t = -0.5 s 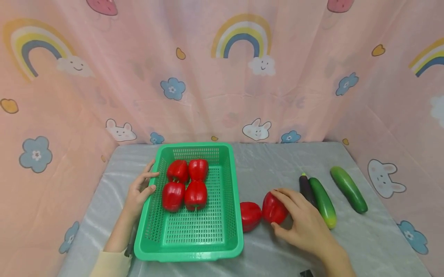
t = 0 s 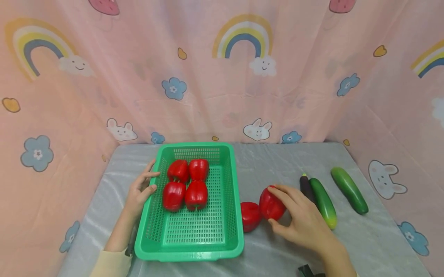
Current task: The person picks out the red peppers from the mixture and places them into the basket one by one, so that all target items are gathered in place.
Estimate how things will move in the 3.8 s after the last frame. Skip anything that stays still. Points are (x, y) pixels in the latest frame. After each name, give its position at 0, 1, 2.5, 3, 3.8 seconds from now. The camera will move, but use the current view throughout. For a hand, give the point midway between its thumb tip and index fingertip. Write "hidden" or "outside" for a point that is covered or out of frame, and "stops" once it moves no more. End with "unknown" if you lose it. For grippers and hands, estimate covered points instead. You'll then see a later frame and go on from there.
red bell pepper: (272, 204) (247, 192) (191, 187) (176, 191) (168, 212)
right hand: (277, 205) (253, 195) (194, 189) (181, 194) (174, 211)

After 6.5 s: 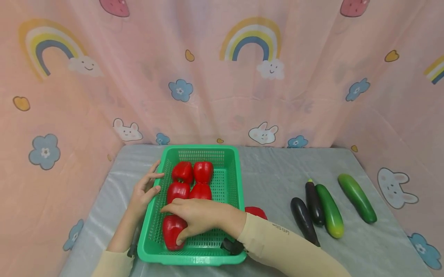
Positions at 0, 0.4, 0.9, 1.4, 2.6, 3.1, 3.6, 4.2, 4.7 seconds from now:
right hand: (180, 226) (180, 225) (179, 221) (179, 209) (208, 195) (229, 189) (251, 190) (257, 208) (258, 210)

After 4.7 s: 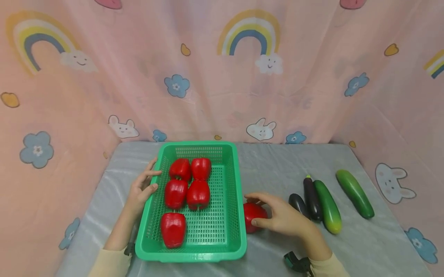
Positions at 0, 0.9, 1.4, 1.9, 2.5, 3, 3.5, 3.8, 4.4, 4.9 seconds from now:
red bell pepper: (254, 217) (261, 207) (257, 208) (257, 209) (257, 208) (258, 204) (259, 203) (261, 202) (262, 200) (260, 199)
right hand: (256, 207) (266, 192) (263, 195) (262, 204) (261, 204) (262, 199) (262, 198) (263, 197) (264, 196) (264, 191)

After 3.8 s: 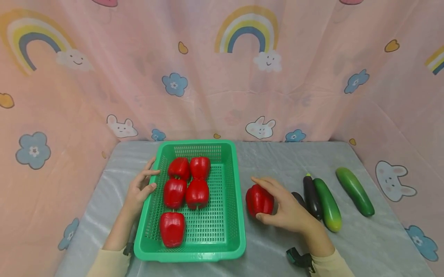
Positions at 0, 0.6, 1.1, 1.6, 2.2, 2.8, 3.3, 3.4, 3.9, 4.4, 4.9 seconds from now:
red bell pepper: (259, 202) (261, 200) (259, 198) (252, 194) (231, 193) (212, 202) (202, 210) (199, 214) (196, 222) (196, 226) (199, 229)
right hand: (263, 196) (263, 195) (264, 190) (259, 187) (235, 187) (216, 204) (207, 213) (205, 216) (205, 223) (204, 226) (208, 230)

